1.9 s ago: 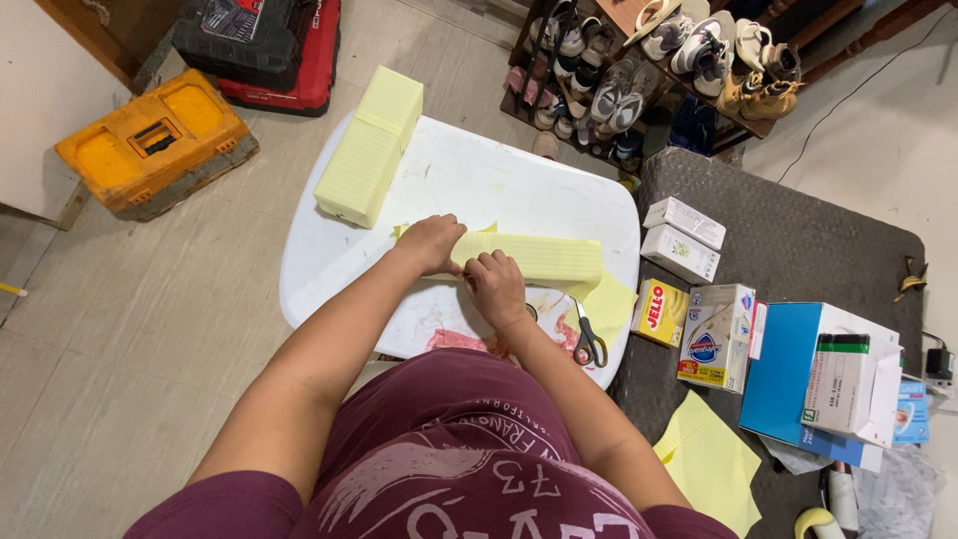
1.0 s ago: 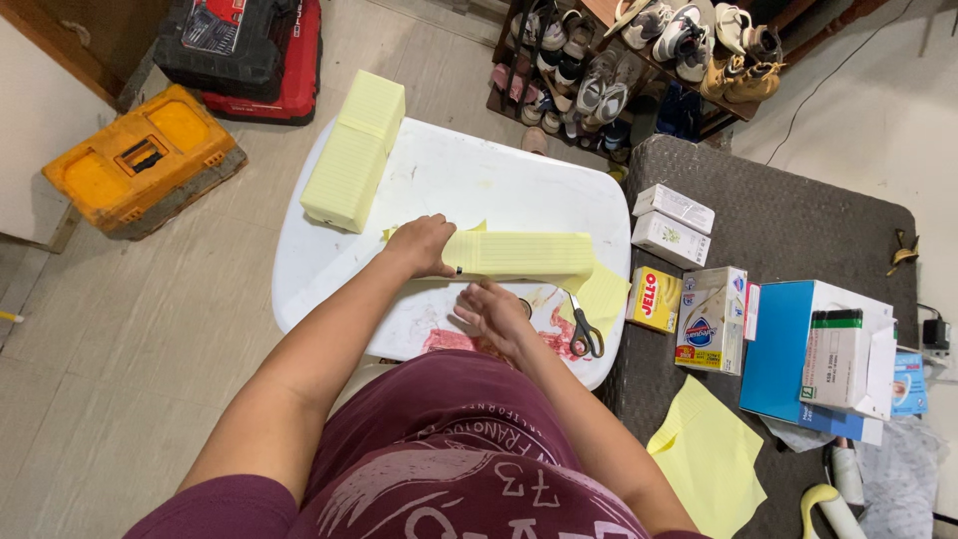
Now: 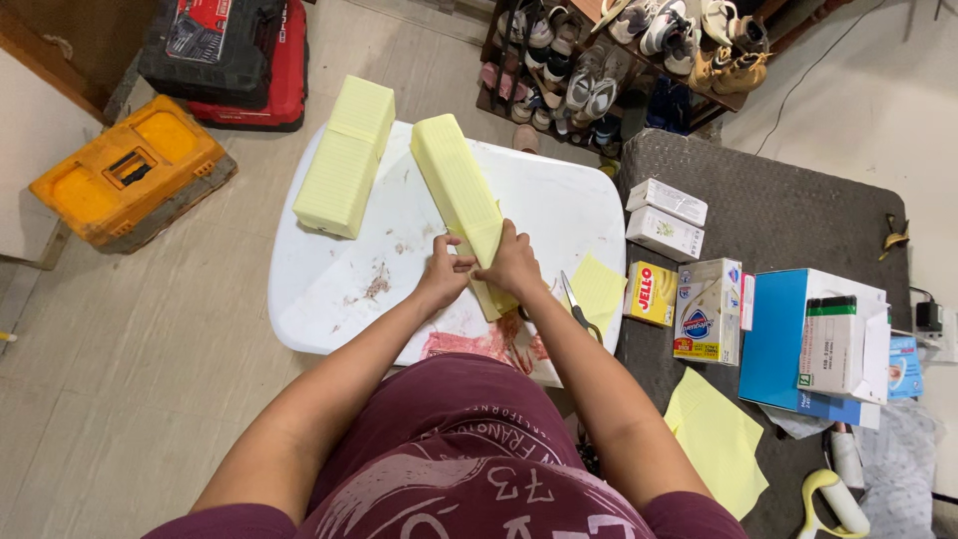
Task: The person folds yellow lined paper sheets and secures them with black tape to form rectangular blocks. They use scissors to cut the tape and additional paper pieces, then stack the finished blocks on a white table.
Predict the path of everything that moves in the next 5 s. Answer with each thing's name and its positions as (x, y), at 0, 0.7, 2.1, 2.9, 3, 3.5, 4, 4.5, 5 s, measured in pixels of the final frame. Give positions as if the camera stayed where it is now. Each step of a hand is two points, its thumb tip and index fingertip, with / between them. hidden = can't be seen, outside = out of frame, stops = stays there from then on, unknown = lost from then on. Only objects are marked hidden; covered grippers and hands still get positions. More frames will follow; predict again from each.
long yellow paper-wrapped block: (467, 213) (503, 239) (433, 257) stops
left hand: (467, 275)/(458, 241) (449, 291)/(460, 246) (461, 294)/(471, 263) (465, 292)/(473, 265) (466, 292)/(473, 263) (469, 280)/(469, 264) (471, 269)/(469, 265) (470, 267)/(462, 271) (469, 281)/(468, 266)
right hand: (476, 278)/(509, 222) (560, 298)/(568, 215) (500, 289)/(502, 284) (498, 290)/(498, 284) (497, 286)/(497, 282) (500, 278)/(496, 277) (500, 279)/(497, 273) (496, 280)/(497, 277) (490, 279)/(492, 275)

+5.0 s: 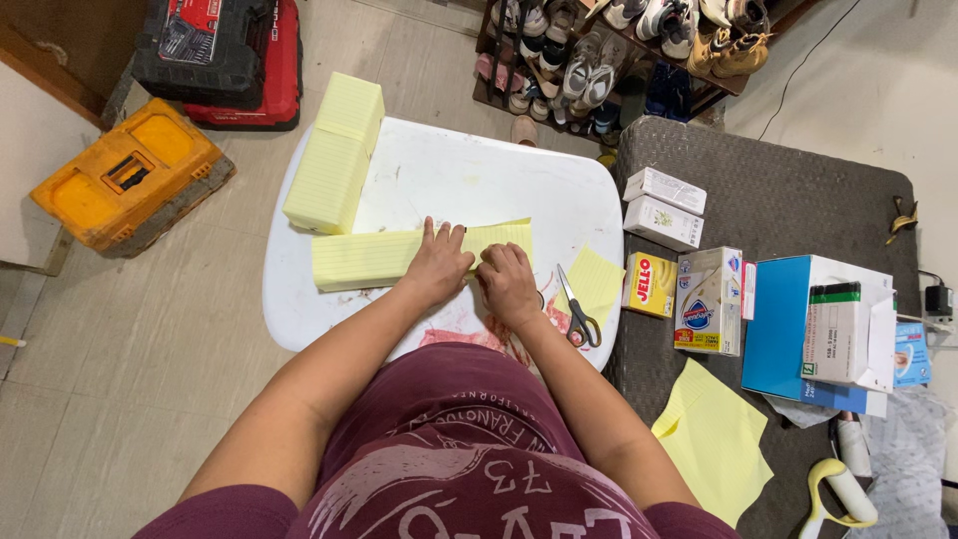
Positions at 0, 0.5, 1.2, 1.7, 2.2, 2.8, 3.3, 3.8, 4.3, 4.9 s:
black tape roll: (536, 299) (536, 299) (529, 300) (524, 300) (531, 324) (533, 305) (531, 308) (530, 295) (531, 314) (526, 307)
left hand: (460, 278)/(458, 263) (466, 276)/(462, 263) (458, 272)/(457, 262) (458, 273)/(458, 261) (458, 276)/(460, 243) (511, 323)/(502, 280) (528, 311)/(526, 298) (514, 294)/(509, 291) (528, 322)/(523, 303) (512, 302)/(506, 302)
right hand: (480, 276)/(482, 272) (479, 270)/(481, 269) (508, 277)/(512, 267) (530, 313)/(532, 279) (524, 330)/(548, 307) (553, 299)/(535, 296) (539, 299)/(527, 296) (535, 300)/(528, 299) (555, 284)/(520, 296) (549, 282)/(516, 295)

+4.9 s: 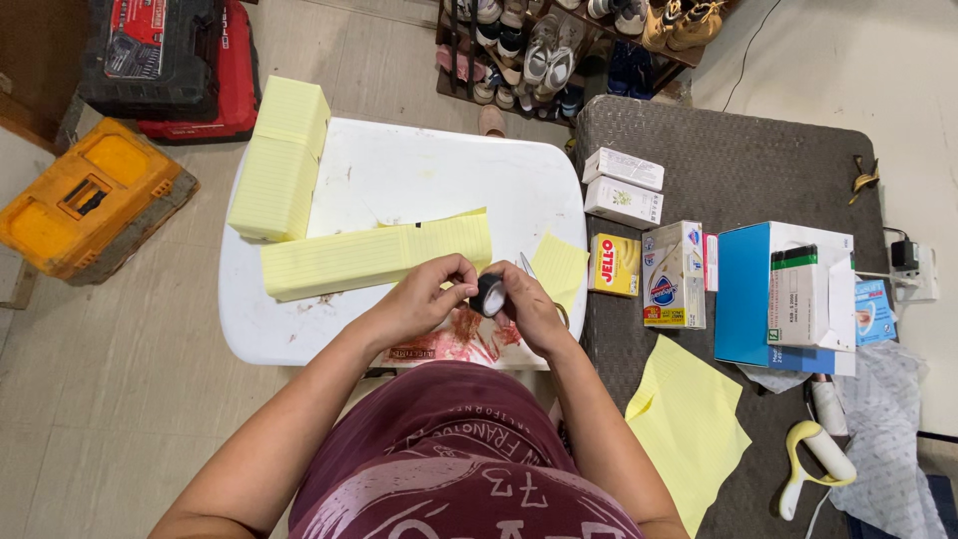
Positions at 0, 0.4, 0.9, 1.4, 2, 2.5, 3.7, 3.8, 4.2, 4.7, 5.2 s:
black tape roll: (488, 295) (485, 281) (490, 286) (486, 289) (497, 287) (500, 287) (519, 294) (528, 290) (532, 283) stops
black-handled scissors: (536, 284) (536, 284) (536, 284) (536, 284) (541, 292) (552, 286) (586, 296) (583, 297) (556, 294) stops
left hand: (474, 292)/(469, 292) (478, 269)/(469, 260) (475, 279)/(473, 279) (488, 269)/(486, 270) (503, 300)/(493, 267) (501, 309)/(491, 274) (519, 311)/(520, 263) (527, 302)/(532, 258) (534, 279)/(536, 259) (494, 294)/(504, 270) (422, 301)/(424, 297)
right hand: (511, 269)/(481, 284) (501, 263)/(474, 263) (494, 279)/(488, 257) (488, 282)/(476, 289) (543, 311)/(551, 300) (554, 314)/(557, 280) (594, 323)/(590, 294) (584, 319)/(589, 297) (560, 311)/(562, 311) (515, 275)/(518, 275) (478, 303)/(490, 273)

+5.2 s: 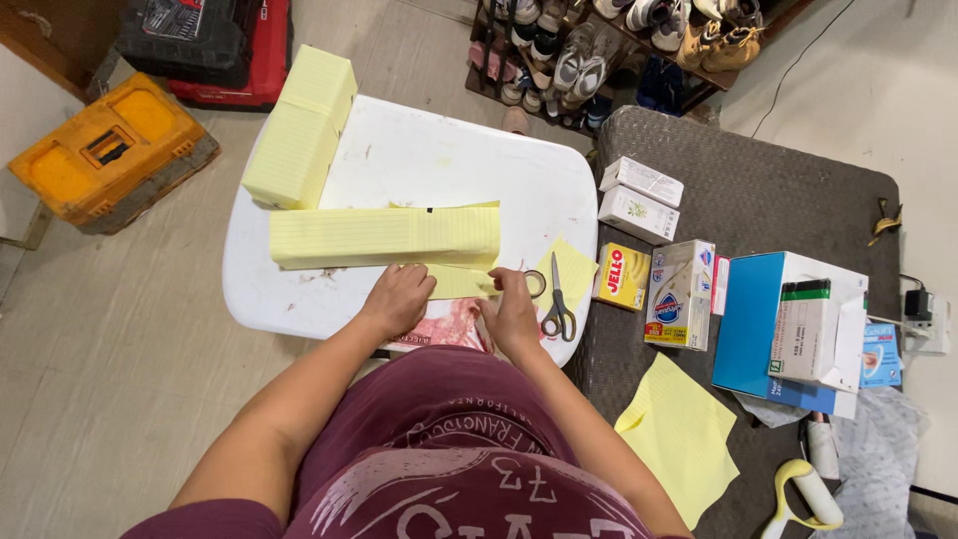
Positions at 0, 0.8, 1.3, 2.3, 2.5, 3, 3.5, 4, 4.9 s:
left hand: (423, 293)/(425, 289) (425, 280)/(422, 278) (426, 272)/(424, 266) (422, 262)/(424, 242) (422, 261)/(425, 240) (422, 260)/(423, 244) (425, 278)/(424, 241) (431, 264)/(431, 237) (430, 259)/(426, 239)
right hand: (478, 302)/(494, 273) (474, 284)/(476, 269) (450, 261)/(443, 251) (446, 246)/(442, 234) (440, 257)/(440, 239) (453, 269)/(454, 249) (446, 262)/(440, 248) (444, 256)/(447, 242) (442, 263)/(446, 261)

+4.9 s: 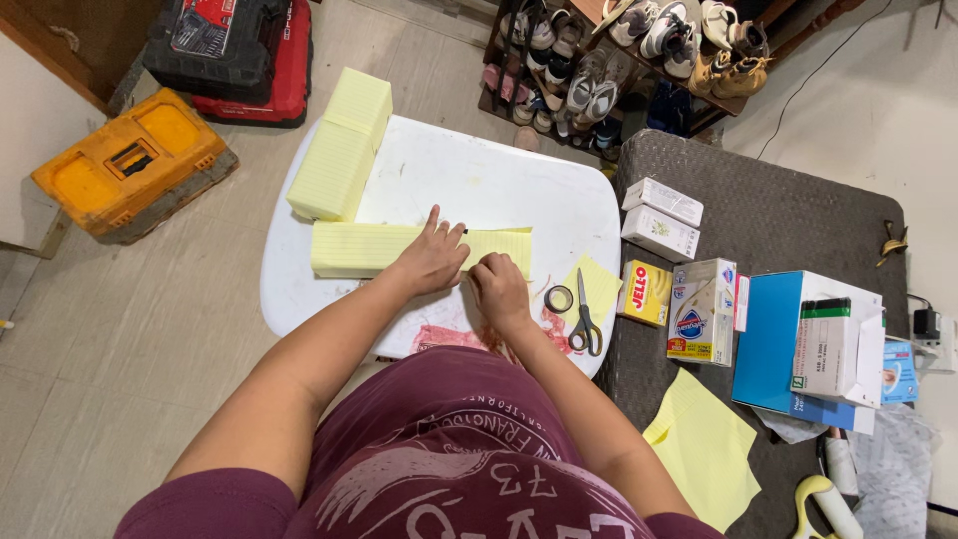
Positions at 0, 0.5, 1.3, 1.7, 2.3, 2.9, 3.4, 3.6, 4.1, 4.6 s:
long yellow paper-wrapped block: (422, 252) (423, 251) (423, 252) (420, 252) (413, 250) (435, 237) (442, 239) (437, 244) (436, 244) (446, 248)
left hand: (456, 273)/(453, 253) (459, 268)/(455, 252) (456, 270)/(458, 244) (455, 276)/(460, 236) (457, 284)/(482, 212) (450, 239)/(423, 159) (462, 202)/(411, 163) (443, 181)/(390, 145) (420, 269)/(415, 242) (421, 262)/(420, 235)
right hand: (471, 276)/(475, 274) (470, 272)/(474, 271) (476, 261)/(478, 260) (468, 273)/(471, 273) (530, 344)/(533, 333) (546, 348)/(544, 335) (545, 359)/(543, 344) (542, 362)/(543, 348) (449, 331)/(474, 297) (453, 271)/(471, 249)

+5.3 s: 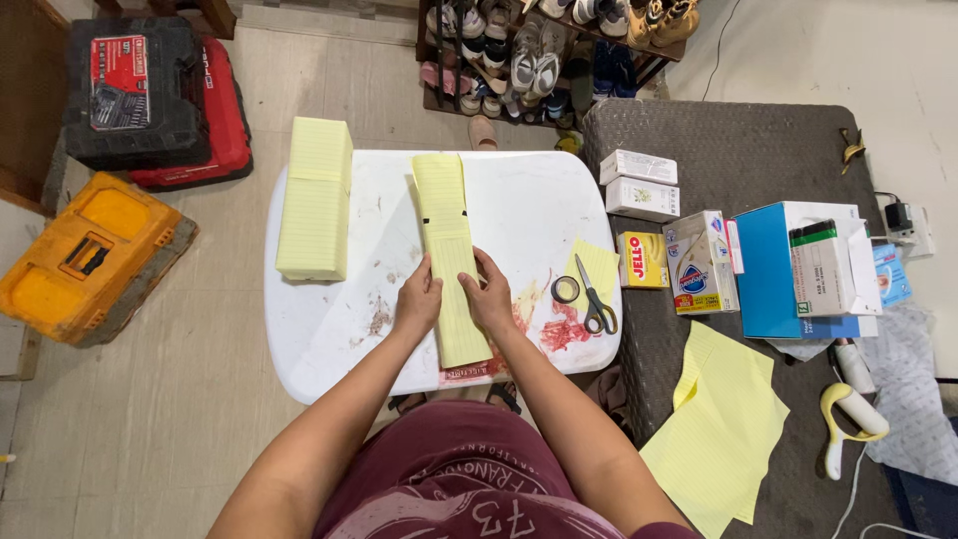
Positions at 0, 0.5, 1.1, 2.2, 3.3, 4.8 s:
black tape roll: (564, 289) (564, 289) (554, 283) (607, 315) (559, 303) (571, 298)
left hand: (438, 281)/(425, 254) (446, 295)/(427, 260) (487, 314)/(484, 285) (599, 305)/(592, 321) (548, 291)/(546, 279) (577, 322)/(562, 282)
right hand: (461, 277)/(472, 251) (483, 291)/(498, 265) (547, 300)/(554, 264) (610, 337)/(601, 331) (559, 296)/(548, 283) (592, 324)/(600, 305)

